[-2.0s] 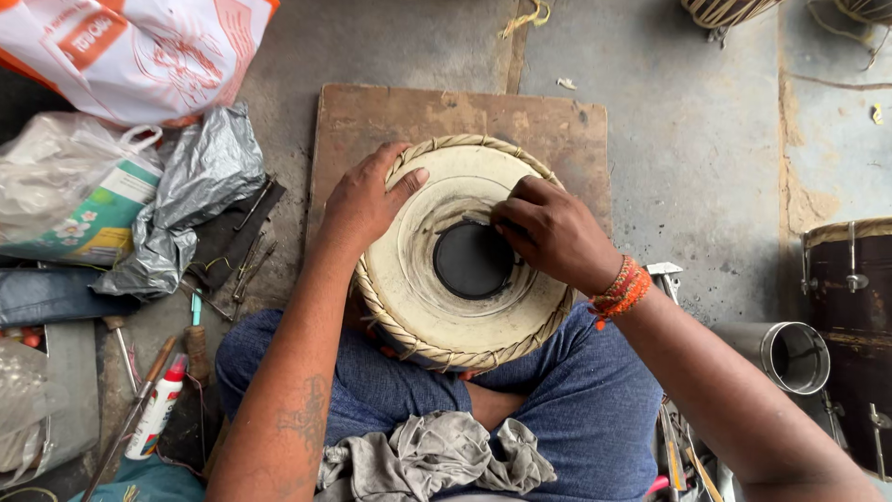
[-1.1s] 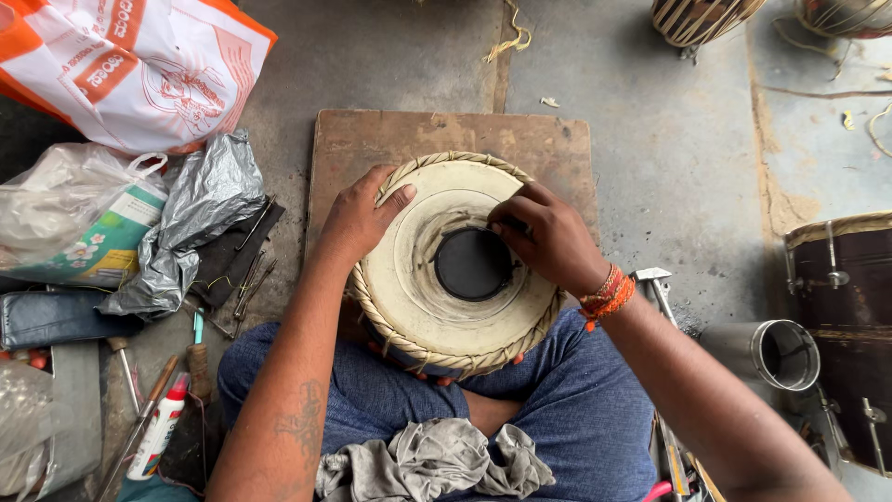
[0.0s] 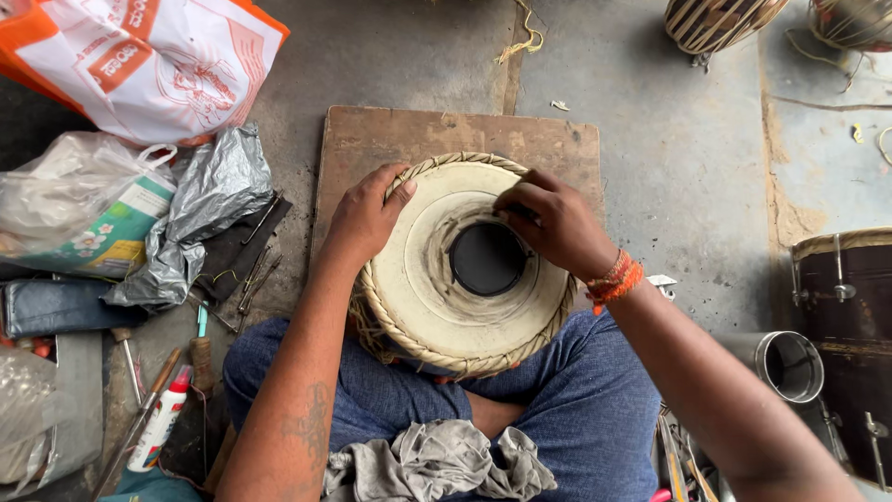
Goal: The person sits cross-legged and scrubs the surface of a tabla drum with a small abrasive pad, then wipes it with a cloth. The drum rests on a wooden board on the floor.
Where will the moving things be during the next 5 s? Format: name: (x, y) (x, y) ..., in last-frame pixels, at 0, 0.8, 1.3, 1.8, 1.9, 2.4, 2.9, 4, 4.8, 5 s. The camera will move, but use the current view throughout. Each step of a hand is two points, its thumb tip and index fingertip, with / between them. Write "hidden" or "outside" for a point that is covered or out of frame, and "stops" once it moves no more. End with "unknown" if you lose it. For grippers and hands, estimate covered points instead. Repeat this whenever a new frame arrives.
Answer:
tabla drum with cream head and black spot: (468, 265) (464, 253) (458, 256) (463, 268) (464, 265) (471, 243) (478, 252) (479, 252) (467, 252) (472, 251)
small dark abrasive pad: (498, 213) (522, 272) (506, 202) (521, 245) (515, 277) (516, 200) (505, 284) (505, 274) (486, 218) (496, 260)
left hand: (414, 183)/(402, 165) (390, 175)/(382, 173) (396, 176)/(389, 159) (397, 182)/(395, 174) (393, 183)/(390, 180) (413, 174)/(404, 144) (404, 182)/(401, 165) (402, 187)/(405, 164) (393, 183)/(393, 163) (391, 184)/(392, 166)
right hand: (503, 219)/(499, 208) (528, 278)/(529, 267) (514, 203)/(513, 192) (523, 255)/(524, 242) (519, 281)/(521, 268) (521, 202)/(523, 193) (509, 288)/(511, 277) (511, 277)/(510, 267) (489, 222)/(488, 210) (499, 268)/(499, 256)

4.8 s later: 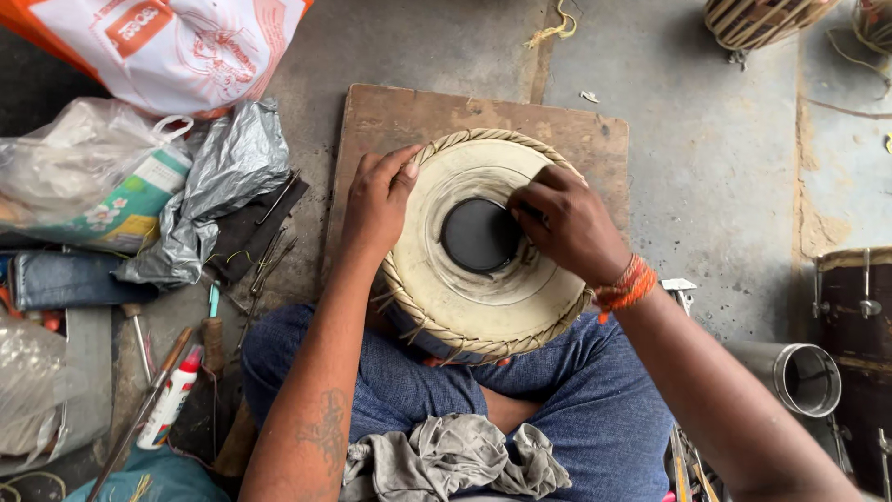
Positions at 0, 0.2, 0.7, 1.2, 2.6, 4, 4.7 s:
small dark abrasive pad: (511, 209) (521, 253) (524, 209) (524, 252) (540, 223) (551, 257) (551, 202)
right hand: (515, 213)/(515, 200) (522, 262)/(523, 249) (528, 212)/(529, 199) (522, 258)/(524, 248) (548, 224)/(548, 212) (553, 259)/(555, 248) (556, 207)/(558, 193)

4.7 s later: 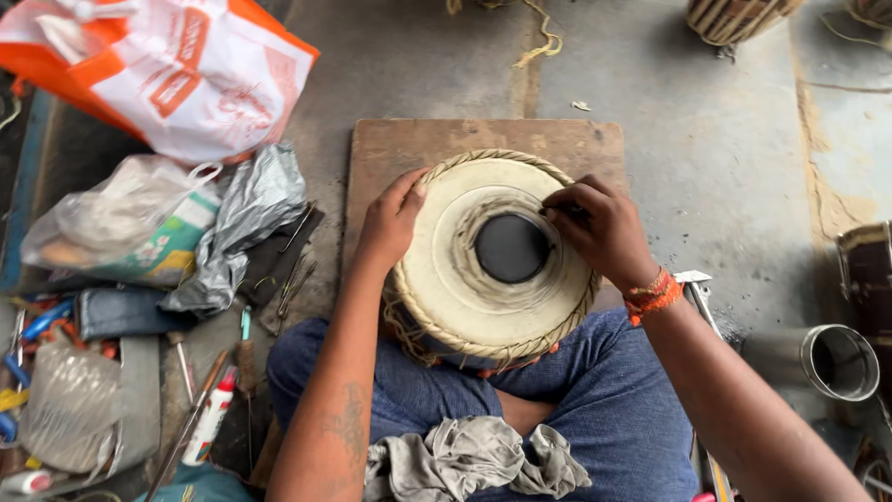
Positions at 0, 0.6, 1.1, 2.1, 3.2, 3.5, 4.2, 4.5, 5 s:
tabla drum with cream head and black spot: (496, 257) (500, 270) (488, 254) (477, 229) (485, 240) (487, 262) (496, 277) (481, 258) (504, 248)
small dark abrasive pad: (544, 211) (527, 226) (619, 215) (599, 277) stops
stained grey cloth: (471, 459) (471, 459) (471, 459) (437, 477) (615, 383) (572, 374) (555, 406) (571, 389) (606, 408)
left hand: (425, 187)/(424, 169) (421, 199)/(418, 187) (397, 203)/(390, 199) (445, 434)/(438, 418) (431, 209)/(418, 182) (422, 198)/(422, 171) (412, 215)/(412, 193) (397, 246)/(373, 214) (556, 332)/(558, 347)
right hand: (550, 215)/(551, 202) (534, 234)/(527, 219) (624, 216)/(628, 206) (565, 389)/(557, 368) (657, 315)/(636, 261) (572, 240)/(553, 203) (573, 320)/(547, 290) (579, 362)/(554, 349) (650, 448)/(636, 423)

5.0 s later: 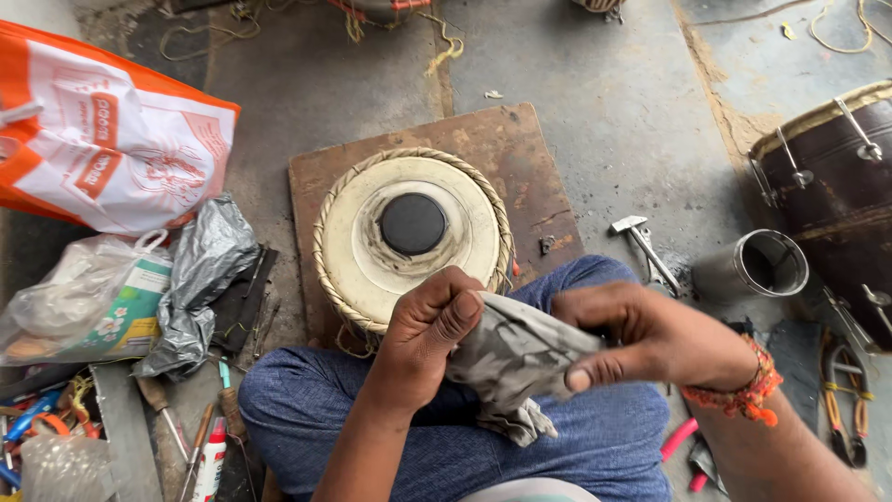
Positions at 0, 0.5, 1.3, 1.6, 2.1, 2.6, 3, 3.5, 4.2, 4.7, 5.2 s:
tabla drum with cream head and black spot: (413, 241) (413, 241) (431, 248) (437, 242) (431, 259) (438, 272) (437, 258) (398, 240) (398, 240) (398, 240) (413, 248)
stained grey cloth: (519, 356) (492, 363) (529, 395) (556, 364) (517, 340) (524, 370) (528, 369) (508, 328) (501, 362) (504, 335) (523, 323)
left hand: (472, 302)/(487, 316) (442, 302)/(455, 315) (338, 222)/(335, 206) (349, 263)/(327, 257) (351, 224)/(347, 201) (356, 247)/(350, 223) (348, 233)/(339, 212) (476, 318)/(495, 303) (455, 279)/(456, 300) (359, 232)/(342, 217) (351, 230)/(323, 206)
right hand: (578, 384)/(571, 366) (571, 334)/(529, 338) (638, 347)/(604, 344) (603, 290)/(569, 264) (470, 201)/(439, 180) (489, 251)/(461, 244) (480, 301)/(452, 282) (530, 275)/(502, 271) (571, 343)/(523, 354) (513, 290)/(501, 270) (500, 228)/(478, 198)

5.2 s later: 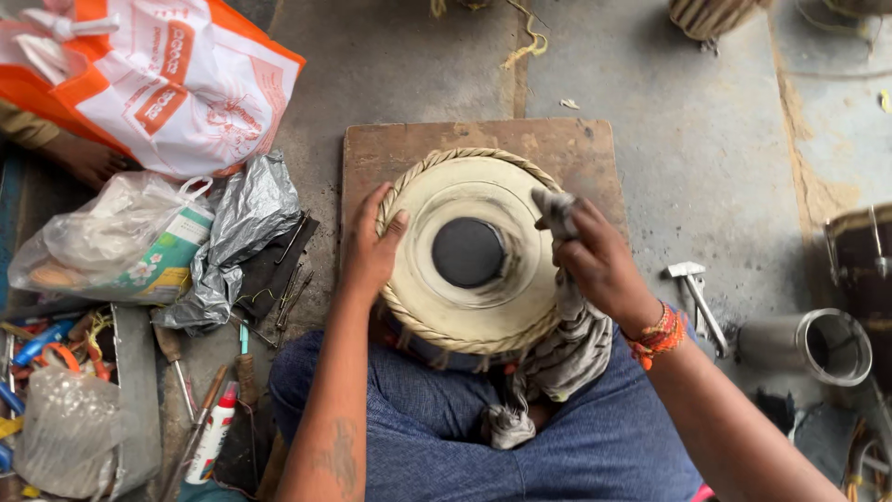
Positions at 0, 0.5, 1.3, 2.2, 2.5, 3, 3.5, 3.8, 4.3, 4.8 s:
tabla drum with cream head and black spot: (481, 251) (488, 264) (482, 250) (472, 240) (472, 240) (484, 239) (493, 263) (495, 270) (500, 272) (492, 251)
stained grey cloth: (569, 349) (563, 376) (550, 368) (528, 365) (664, 442) (660, 389) (567, 383) (564, 392) (557, 400) (583, 377)
left hand: (405, 213)/(380, 181) (402, 237)/(392, 210) (392, 227)/(377, 199) (474, 285)/(494, 301) (437, 281)/(438, 273) (388, 236)/(369, 213) (414, 224)/(405, 197) (415, 233)/(408, 207) (411, 236)/(406, 214) (507, 344)/(538, 299)
right hand: (565, 245)/(549, 210) (528, 260)/(506, 252) (531, 340)/(514, 310) (604, 407)/(586, 400) (846, 425)/(805, 438) (765, 368)/(729, 276) (568, 243)/(529, 217) (557, 264)/(521, 247) (577, 310)/(548, 277) (631, 342)/(591, 328)

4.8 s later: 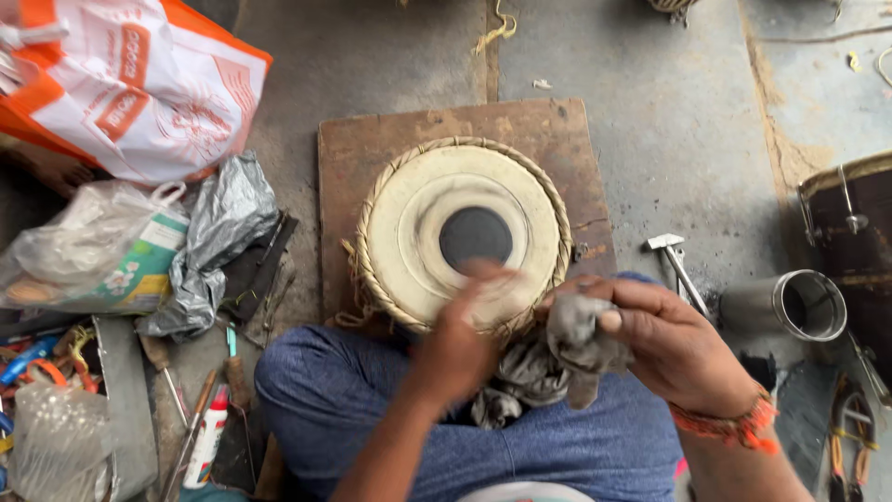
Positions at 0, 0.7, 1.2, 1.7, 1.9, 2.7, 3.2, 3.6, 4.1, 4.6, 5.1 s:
stained grey cloth: (560, 356) (517, 344) (619, 387) (539, 364) (533, 377) (531, 378) (544, 359) (542, 361) (540, 369) (550, 362) (551, 361)
left hand: (487, 329)/(513, 282) (475, 301)/(479, 300) (428, 258)/(424, 260) (376, 222)/(364, 203) (379, 229)/(366, 211) (394, 208)/(387, 187) (394, 210)/(388, 189) (390, 239)/(365, 220) (389, 201)/(384, 185) (387, 211)/(383, 197) (385, 213)/(382, 198)
right hand: (605, 318)/(566, 307) (579, 362)/(560, 286) (797, 305)/(757, 334) (527, 237)/(516, 200) (523, 288)/(508, 257) (517, 292)/(494, 270) (539, 234)/(525, 216) (485, 183)/(470, 167) (496, 275)/(485, 256) (521, 226)/(520, 218) (480, 204)/(473, 195)

